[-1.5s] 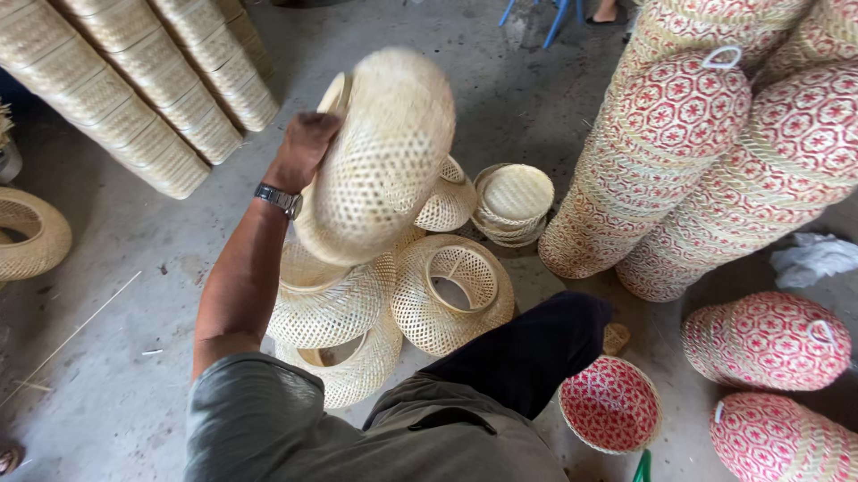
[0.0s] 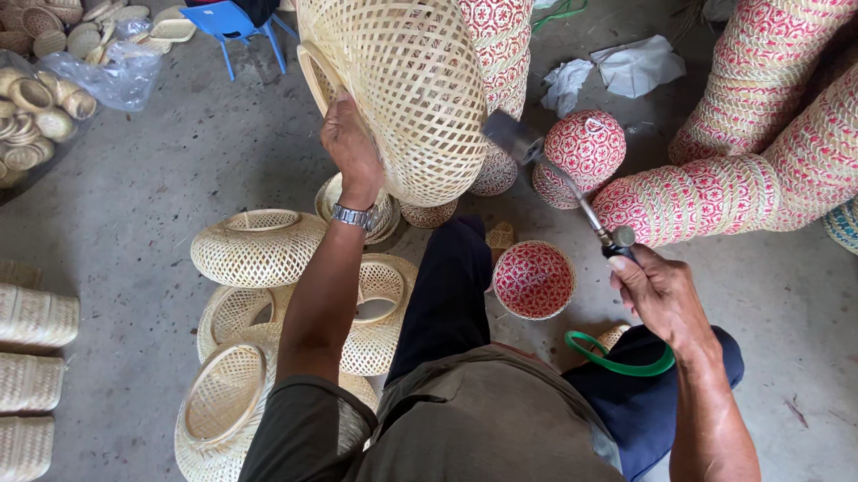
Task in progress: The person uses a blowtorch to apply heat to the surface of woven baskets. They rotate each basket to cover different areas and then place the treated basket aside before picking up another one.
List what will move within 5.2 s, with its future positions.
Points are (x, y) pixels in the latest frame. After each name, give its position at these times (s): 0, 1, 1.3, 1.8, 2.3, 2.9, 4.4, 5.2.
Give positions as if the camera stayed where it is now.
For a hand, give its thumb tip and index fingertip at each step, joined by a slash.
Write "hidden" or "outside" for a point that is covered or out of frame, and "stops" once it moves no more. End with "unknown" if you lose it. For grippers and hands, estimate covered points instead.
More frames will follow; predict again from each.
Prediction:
round open-weave bamboo basket: (399, 83) (463, 83) (460, 96) (445, 112) (419, 108) (407, 62) outside outside
blowtorch with green hose: (590, 214) (710, 194) (734, 165) (749, 162) (763, 166) (751, 189) (696, 213) (689, 205)
left hand: (341, 98)/(360, 90) (372, 66)/(396, 73) (386, 102)/(389, 83) (360, 108)/(375, 101) (351, 111)/(374, 101) (352, 104)/(382, 92) (353, 9)/outside outside
right hand: (616, 260)/(615, 275) (736, 242)/(730, 271) (765, 216)/(761, 246) (790, 211)/(784, 240) (802, 215)/(794, 247) (789, 243)/(779, 275) (703, 272)/(693, 295) (710, 257)/(705, 286)

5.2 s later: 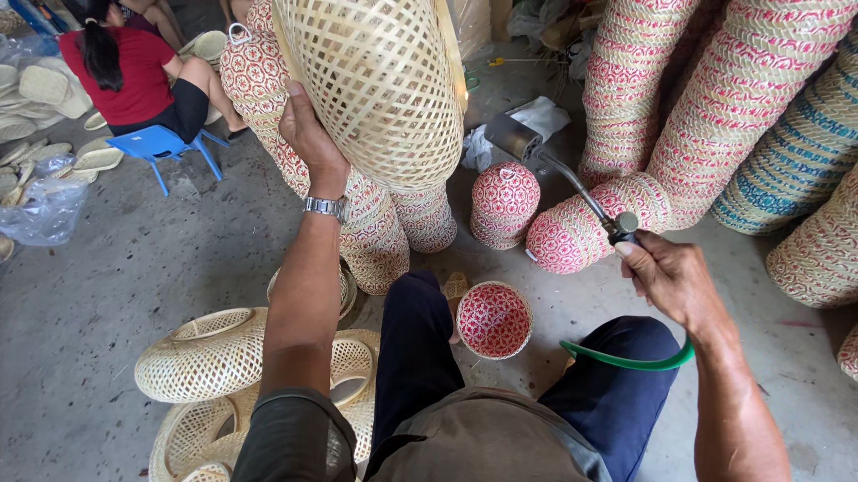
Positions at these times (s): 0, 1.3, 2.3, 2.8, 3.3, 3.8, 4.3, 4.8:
round open-weave bamboo basket: (375, 78) (348, 81) (382, 120) (406, 118) (379, 105) (408, 120) (392, 104) (323, 70)
blowtorch with green hose: (595, 208) (577, 220) (623, 166) (616, 175) (597, 225) (651, 112) (645, 105) (624, 107)
left hand: (289, 87)/(320, 75) (281, 122)/(301, 100) (296, 143)/(326, 134) (321, 126)/(347, 125) (297, 115)/(316, 100) (317, 123)/(344, 131) (343, 110)/(352, 137) (355, 116)/(348, 114)
right hand: (623, 246)/(628, 271) (607, 260)/(610, 282) (652, 196)/(649, 224) (660, 213)/(662, 242) (639, 258)/(643, 270) (691, 148)/(688, 182) (696, 159)/(702, 167) (673, 161)/(693, 159)

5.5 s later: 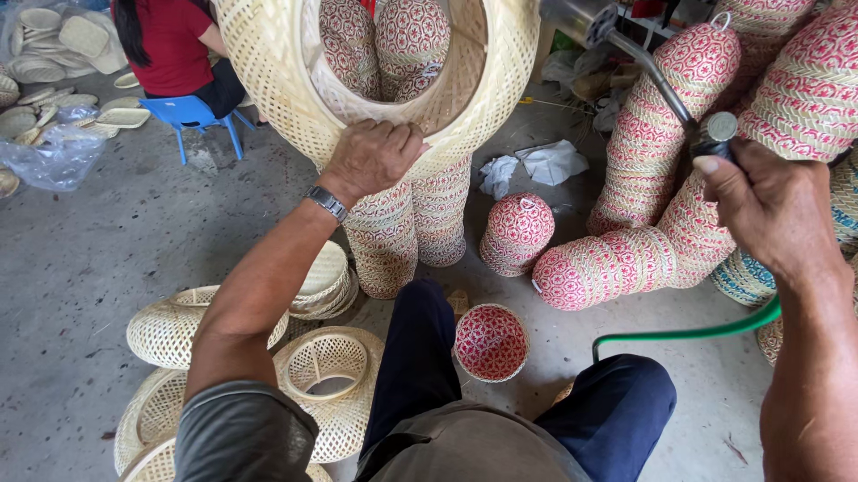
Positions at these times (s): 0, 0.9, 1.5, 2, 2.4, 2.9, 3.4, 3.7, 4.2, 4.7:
round open-weave bamboo basket: (378, 47) (397, 84) (407, 85) (381, 72) (405, 73) (479, 65) (499, 70) (446, 118) (324, 73) (322, 84)
blowtorch with green hose: (677, 107) (630, 92) (629, 90) (602, 184) (621, 190) (596, 239) (603, 259) (634, 266) (624, 239) (567, 222)
left hand: (423, 147)/(410, 135) (405, 188)/(402, 176) (426, 177)/(423, 166) (440, 129)/(426, 121) (426, 68)/(420, 62) (407, 4)/(411, 26) (349, 10)/(359, 19) (317, 60)/(337, 63) (290, 135)/(312, 114) (285, 165)/(303, 137)
right hand: (697, 170)/(710, 187) (668, 130)/(679, 153) (663, 139)/(685, 147) (632, 231)/(636, 232) (637, 242)/(642, 254) (613, 289)/(616, 298) (626, 296)/(607, 304) (660, 292)/(636, 302) (623, 288)/(609, 304) (572, 257)/(562, 271)

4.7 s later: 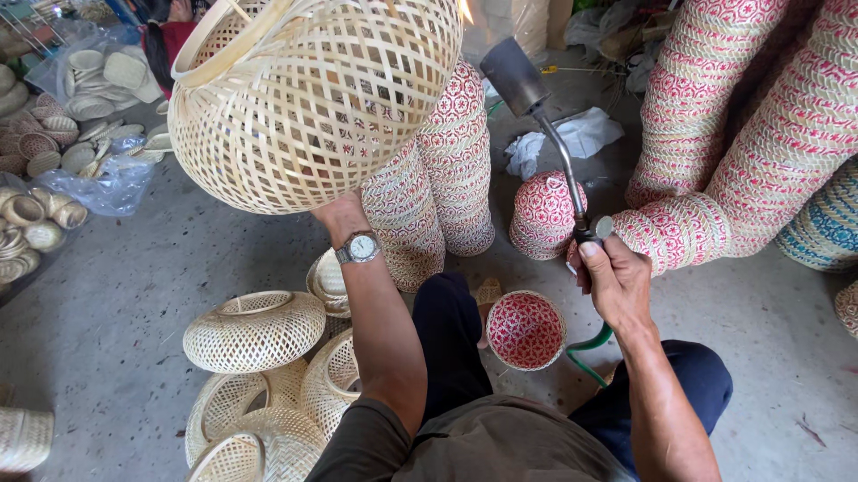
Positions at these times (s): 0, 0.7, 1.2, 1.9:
round open-weave bamboo basket: (315, 91) (335, 98) (421, 169) (446, 184)
blowtorch with green hose: (576, 201) (601, 205) (674, 209) (710, 197)
left hand: (292, 177)/(305, 147) (300, 146)/(313, 130) (319, 137)/(338, 142) (459, 208)/(453, 207)
right hand: (585, 237)/(577, 253) (634, 231)/(609, 244) (718, 231)/(702, 253) (765, 217)/(751, 239)

